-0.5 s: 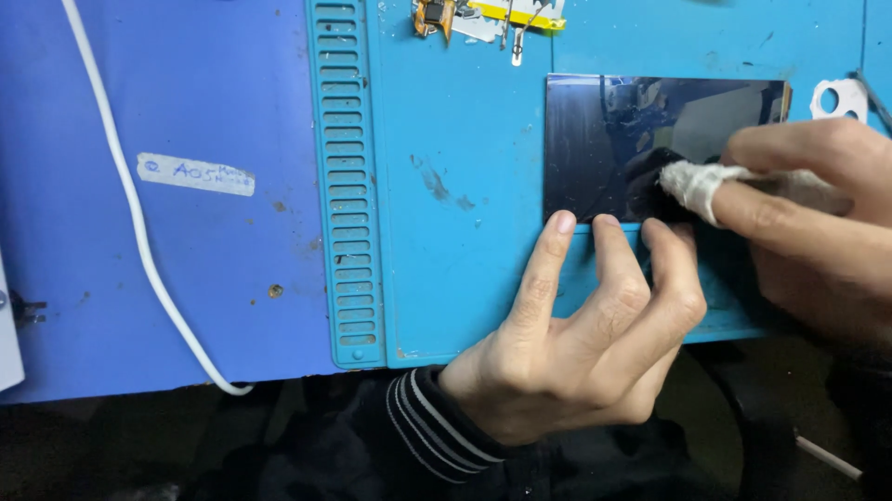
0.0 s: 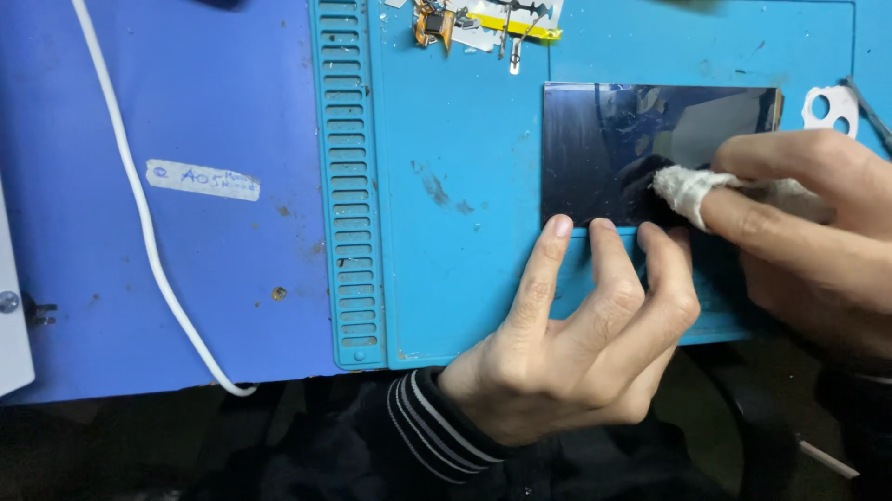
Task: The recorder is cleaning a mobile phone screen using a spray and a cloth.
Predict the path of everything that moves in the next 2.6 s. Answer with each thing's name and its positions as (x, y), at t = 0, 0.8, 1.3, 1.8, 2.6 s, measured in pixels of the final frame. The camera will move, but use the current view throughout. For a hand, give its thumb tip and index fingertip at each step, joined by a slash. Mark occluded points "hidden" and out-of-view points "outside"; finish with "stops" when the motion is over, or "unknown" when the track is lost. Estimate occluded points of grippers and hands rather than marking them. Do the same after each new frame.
white cleaning cloth: (689, 192) (685, 202) (683, 198) (680, 211) (683, 208)
left hand: (649, 267)/(656, 234) (648, 264)/(657, 232) (653, 259)/(659, 229) (648, 233)/(657, 228) (649, 235)/(654, 237)
right hand: (744, 231)/(684, 204) (747, 239)/(683, 210) (736, 224)/(678, 200) (735, 243)/(680, 213) (725, 226)/(681, 214)

